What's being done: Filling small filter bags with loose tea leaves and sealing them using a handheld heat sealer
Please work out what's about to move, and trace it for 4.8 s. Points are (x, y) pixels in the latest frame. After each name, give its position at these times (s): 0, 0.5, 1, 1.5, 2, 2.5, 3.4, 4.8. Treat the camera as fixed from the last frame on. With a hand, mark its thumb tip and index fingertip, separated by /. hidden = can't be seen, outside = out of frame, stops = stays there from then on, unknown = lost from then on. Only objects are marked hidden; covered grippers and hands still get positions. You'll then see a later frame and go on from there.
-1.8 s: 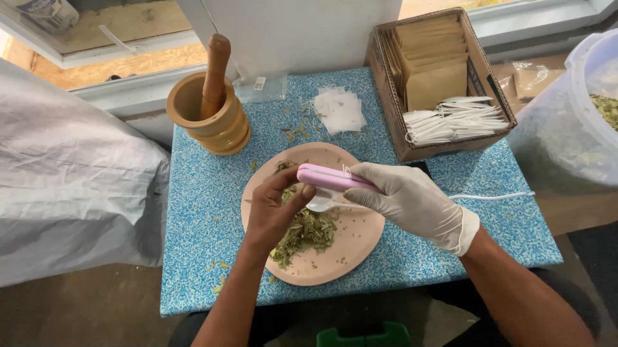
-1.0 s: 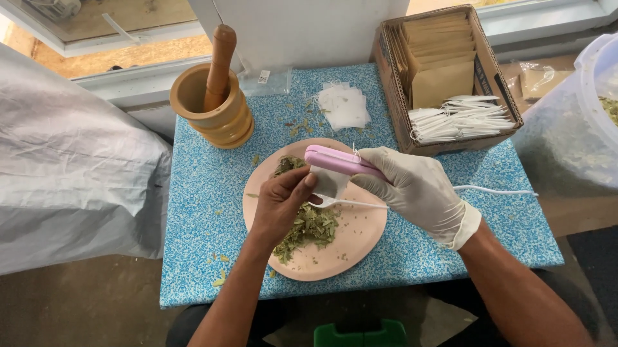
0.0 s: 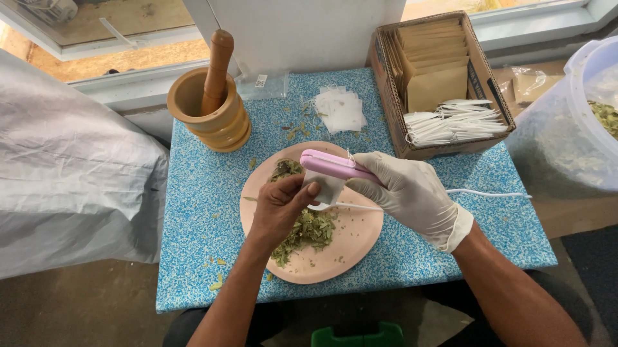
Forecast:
right hand: (351, 181)/(349, 165) (351, 181)/(348, 166) (351, 177)/(347, 170) (352, 174)/(346, 185) (353, 175)/(345, 187) (352, 176)/(345, 188) (351, 173)/(347, 177) (351, 176)/(346, 174)

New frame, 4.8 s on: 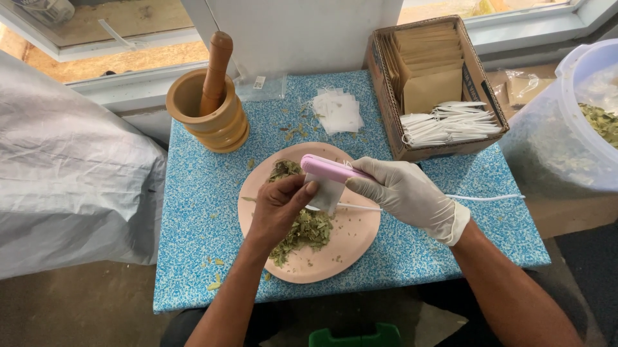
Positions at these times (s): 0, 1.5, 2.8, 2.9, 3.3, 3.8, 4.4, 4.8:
pink handheld heat sealer: (343, 173) (344, 177) (480, 191) (480, 192) (489, 198) stops
small white filter bag: (324, 193) (322, 196) (296, 170) (296, 171) (301, 168) (311, 176) (448, 62) (447, 101)
left hand: (318, 183)/(324, 183) (318, 183)/(321, 187) (287, 177)/(297, 169) (288, 176)/(297, 166) (294, 176)/(299, 169) (309, 186)/(311, 178) (274, 169)/(278, 154) (272, 167)/(277, 156)
right hand: (348, 176)/(343, 174) (346, 179)/(341, 170) (474, 204)/(487, 180) (474, 204)/(488, 183) (477, 174)/(480, 173) (305, 155)/(306, 165) (462, 47)/(458, 41) (460, 93)/(458, 93)

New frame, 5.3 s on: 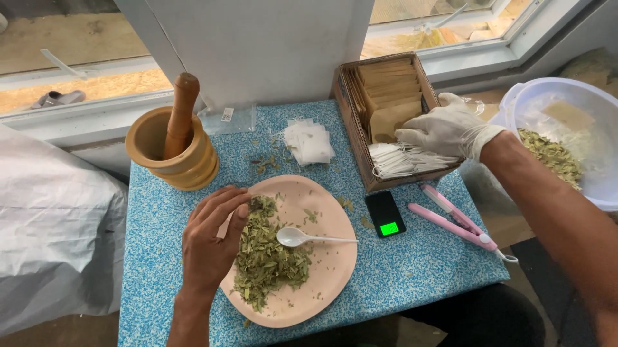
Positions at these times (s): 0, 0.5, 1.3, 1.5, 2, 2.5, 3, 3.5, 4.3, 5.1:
small white filter bag: hidden hidden hidden hidden (309, 144) (302, 195) (285, 225) (289, 217) (279, 222) (277, 221)
left hand: (247, 211)/(250, 197) (237, 206)/(246, 194) (229, 208)/(243, 200) (231, 209)/(241, 198) (231, 213)/(235, 199) (261, 232)/(247, 193) (268, 237)/(264, 227) (282, 231)/(273, 197) (285, 236)/(274, 225) (262, 220)/(268, 208)
right hand: (398, 132)/(405, 138) (387, 134)/(397, 140) (356, 123)/(360, 115) (317, 160)/(324, 142) (323, 154)/(330, 150) (312, 190)/(303, 185) (299, 201)/(291, 190) (289, 229)/(294, 225) (288, 226)/(282, 212) (294, 226)/(291, 218)

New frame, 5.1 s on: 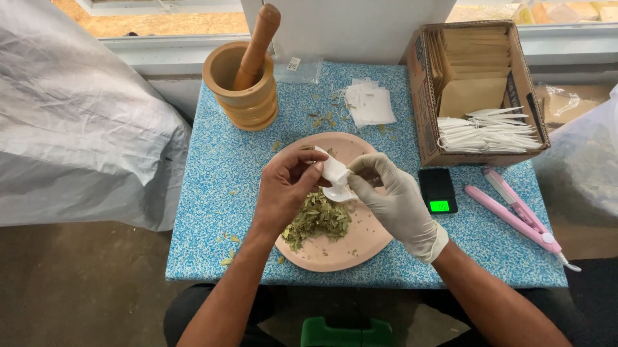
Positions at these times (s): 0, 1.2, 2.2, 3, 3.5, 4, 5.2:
small white filter bag: (333, 171) (346, 178) (331, 191) (332, 194) (307, 191) (301, 185) (314, 198)
white plastic spoon: (347, 195) (347, 195) (347, 195) (348, 195) (348, 195) (377, 192) (385, 181)
left hand: (320, 166)/(327, 156) (339, 178)/(337, 173) (322, 165)/(341, 176) (332, 208)/(342, 166) (333, 200)/(321, 168) (312, 195)/(307, 165) (328, 206)/(321, 179)
right hand: (348, 180)/(347, 170) (368, 172)/(359, 147) (354, 187)/(353, 177) (341, 191)/(342, 194) (361, 209)/(369, 191) (390, 185)/(395, 188) (395, 183)/(386, 176)

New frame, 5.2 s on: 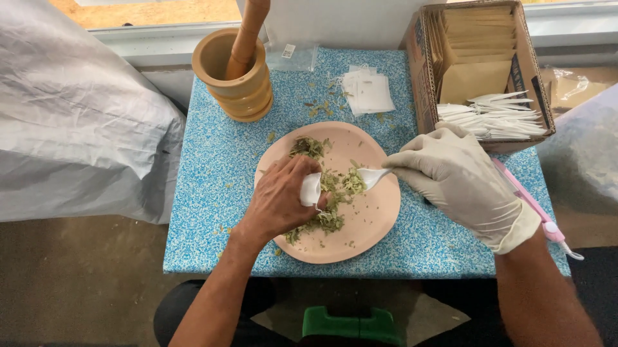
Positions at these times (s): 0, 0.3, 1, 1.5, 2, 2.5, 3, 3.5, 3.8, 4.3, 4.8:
small white filter bag: (310, 190) (324, 193) (337, 193) (335, 186) (327, 175) (318, 178) (270, 155) (283, 167) (304, 180) (323, 194) (332, 198)
white plastic spoon: (380, 173) (372, 183) (362, 184) (361, 181) (352, 173) (358, 171) (359, 167) (357, 183) (372, 173) (374, 182) (367, 185)
left hand: (325, 198)/(317, 171) (335, 212)/(331, 175) (345, 213)/(347, 177) (344, 200)/(343, 171) (333, 182)/(335, 166) (330, 192)/(325, 161) (289, 165)/(287, 137) (296, 183)/(304, 149) (312, 195)/(324, 162) (331, 212)/(339, 185) (340, 216)/(345, 181)
right hand: (392, 173)/(383, 167) (377, 185)/(369, 177) (383, 180)/(375, 182) (377, 176)/(379, 189) (373, 173)/(370, 178) (379, 172)/(369, 171) (368, 169)/(371, 167) (364, 184)/(364, 182) (386, 171)/(383, 169) (386, 183)/(379, 175) (374, 183)/(366, 176)

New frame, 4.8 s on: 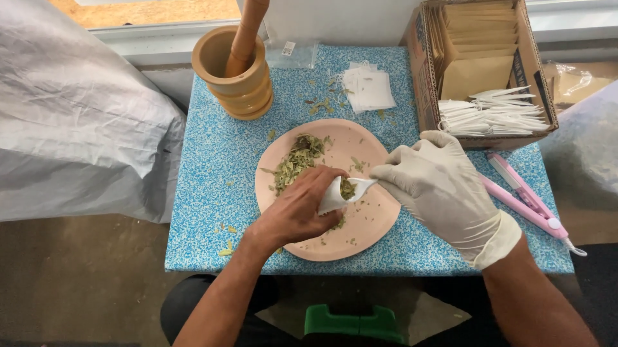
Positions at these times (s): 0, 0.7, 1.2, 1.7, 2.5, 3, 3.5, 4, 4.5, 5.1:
small white filter bag: (333, 196) (334, 190) (328, 195) (328, 193) (325, 195) (327, 202) (327, 207) (300, 201) (310, 179) (322, 174)
white plastic spoon: (369, 182) (369, 177) (369, 176) (364, 170) (376, 149) (349, 189) (348, 192) stops
left hand: (341, 213)/(347, 179) (348, 207)/(348, 177) (339, 192)/(341, 191) (336, 189)/(344, 184) (336, 188)/(347, 184) (335, 201)/(344, 193) (340, 209)/(351, 202) (315, 200)/(326, 194) (317, 172)/(331, 173) (321, 173)/(338, 152)
right hand: (375, 180)/(367, 173) (385, 176)/(377, 170) (374, 178)/(369, 169) (383, 172)/(378, 166) (390, 155)/(391, 146) (362, 196)/(369, 189) (336, 187)/(334, 186) (318, 140)/(315, 131) (337, 173)/(335, 151) (342, 177)/(340, 173)

